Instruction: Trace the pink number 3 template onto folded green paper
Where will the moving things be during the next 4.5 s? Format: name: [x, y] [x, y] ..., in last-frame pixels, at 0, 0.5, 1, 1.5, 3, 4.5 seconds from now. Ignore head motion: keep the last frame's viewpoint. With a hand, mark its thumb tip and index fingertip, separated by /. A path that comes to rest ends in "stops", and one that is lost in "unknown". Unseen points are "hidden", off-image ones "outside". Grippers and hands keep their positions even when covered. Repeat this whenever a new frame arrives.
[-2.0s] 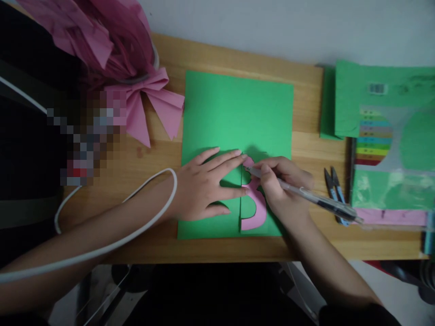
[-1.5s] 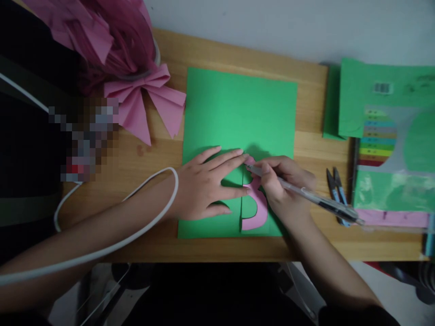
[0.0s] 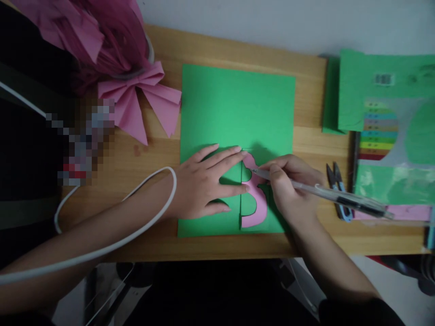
clear gray pen: [319, 191] [308, 191] [311, 192] [312, 191] [307, 230] [301, 229]
left hand: [230, 208]/[249, 191] [231, 208]/[248, 190] [231, 208]/[249, 191] [231, 208]/[249, 190] [222, 257]/[248, 223] [226, 254]/[247, 223]
right hand: [269, 165]/[260, 173] [264, 164]/[255, 172] [263, 164]/[257, 174] [267, 165]/[258, 174] [282, 193]/[265, 192] [259, 194]/[251, 199]

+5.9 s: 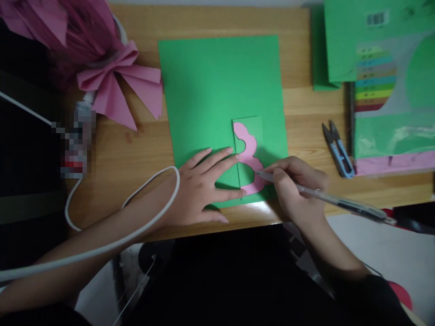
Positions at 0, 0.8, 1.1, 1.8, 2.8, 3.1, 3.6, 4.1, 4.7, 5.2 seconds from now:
clear gray pen: [323, 197] [324, 208] [324, 211] [316, 216] [306, 210] [321, 199] [305, 193] [297, 199] [332, 206] [303, 196]
pink number 3 template: [249, 159] [249, 159] [249, 159] [249, 159] [249, 159] [249, 159] [249, 159] [248, 159] [308, 152] [309, 156]
left hand: [231, 221]/[247, 195] [229, 222]/[246, 194] [227, 221]/[247, 194] [229, 220]/[249, 194] [230, 218]/[247, 193] [228, 219]/[247, 194] [228, 218]/[248, 193] [227, 216]/[250, 194] [232, 184]/[232, 160] [240, 174]/[237, 157]
right hand: [274, 170]/[266, 178] [274, 177]/[265, 183] [274, 180]/[265, 186] [264, 185]/[257, 194] [257, 186]/[250, 194] [281, 173]/[269, 180] [271, 166]/[268, 151] [261, 173]/[267, 156] [324, 174]/[324, 159] [279, 176]/[280, 160]

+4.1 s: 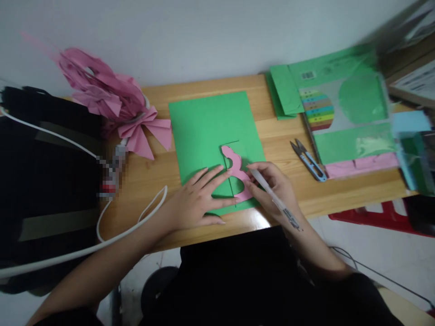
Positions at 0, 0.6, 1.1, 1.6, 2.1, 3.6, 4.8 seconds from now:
clear gray pen: [275, 198] [306, 203] [284, 198] [318, 208] [313, 205] [335, 193] [316, 210]
pink number 3 template: [237, 173] [282, 163] stops
small folded green paper: [237, 170] [237, 170] [241, 174] [249, 169] hidden [294, 97] [294, 97]
left hand: [226, 222]/[241, 201] [223, 190]/[222, 174] [230, 184]/[227, 172] [241, 179]/[239, 167] unknown
right hand: [246, 182]/[249, 169] [291, 177]/[292, 167] [261, 183]/[261, 171] [296, 182]/[296, 174] [307, 177]/[300, 170] [297, 181]/[299, 166] [290, 194]/[290, 174]

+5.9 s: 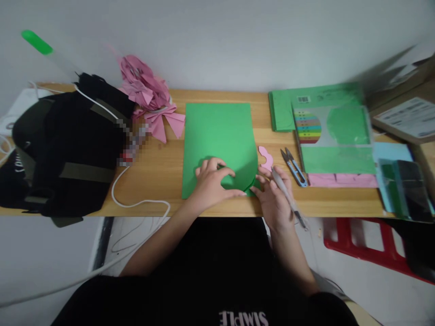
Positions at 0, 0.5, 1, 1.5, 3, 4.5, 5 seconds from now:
clear gray pen: [288, 198] [291, 202] [284, 202] [277, 204] [267, 200] [270, 205] [268, 204]
left hand: [243, 194]/[233, 179] [241, 186]/[235, 178] [246, 192]/[235, 178] [246, 195]/[235, 177] [246, 191]/[237, 175] stops
right hand: [270, 181]/[275, 170] [268, 183]/[278, 172] [264, 183]/[274, 172] [255, 187]/[272, 174] [249, 180]/[270, 172] [247, 192]/[269, 176] [247, 191]/[269, 176]

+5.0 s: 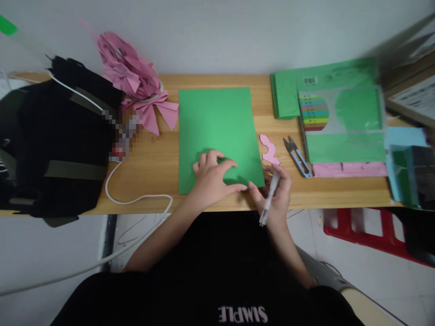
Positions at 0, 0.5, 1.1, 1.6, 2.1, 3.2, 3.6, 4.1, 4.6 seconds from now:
clear gray pen: [270, 197] [276, 200] [275, 201] [274, 200] [276, 203] [290, 202] [260, 157] [342, 175] [270, 145]
large green paper sheet: [218, 139] [218, 138] [218, 138] [217, 138] [217, 138] [217, 140] [218, 144] [243, 149] [208, 189]
left hand: [244, 186]/[235, 168] [246, 188]/[235, 168] [246, 190]/[235, 168] [246, 189]/[235, 168] [248, 187]/[235, 168] [234, 172]/[231, 175] [235, 168]/[232, 165] [187, 128]/[190, 121] unknown
right hand: [247, 185]/[271, 168] [251, 186]/[272, 169] [251, 186]/[270, 170] [251, 186]/[270, 170] [253, 186]/[271, 170] [276, 172]/[278, 167] [251, 151]/[256, 144] [295, 159]/[309, 155] [239, 138]/[254, 129]

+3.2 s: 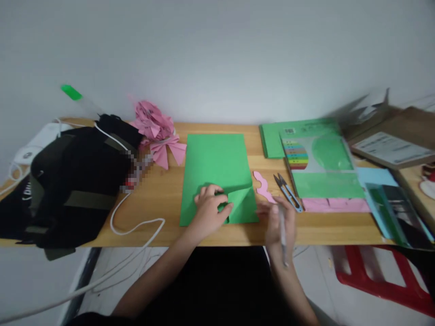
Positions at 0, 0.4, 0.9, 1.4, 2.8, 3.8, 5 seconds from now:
clear gray pen: [283, 235] [254, 192] [318, 212] [259, 184] [393, 147] outside [427, 141]
large green paper sheet: [217, 176] [217, 179] [238, 186] [209, 221] [248, 138] [257, 131] [258, 131]
left hand: [232, 205]/[228, 207] [232, 201]/[230, 198] [193, 167]/[196, 161] unknown
right hand: [268, 206]/[270, 201] [246, 186]/[249, 180] [279, 196]/[292, 193] [235, 178]/[246, 171] [303, 84]/[300, 93] [335, 75]/[325, 86] [335, 77]/[321, 95]

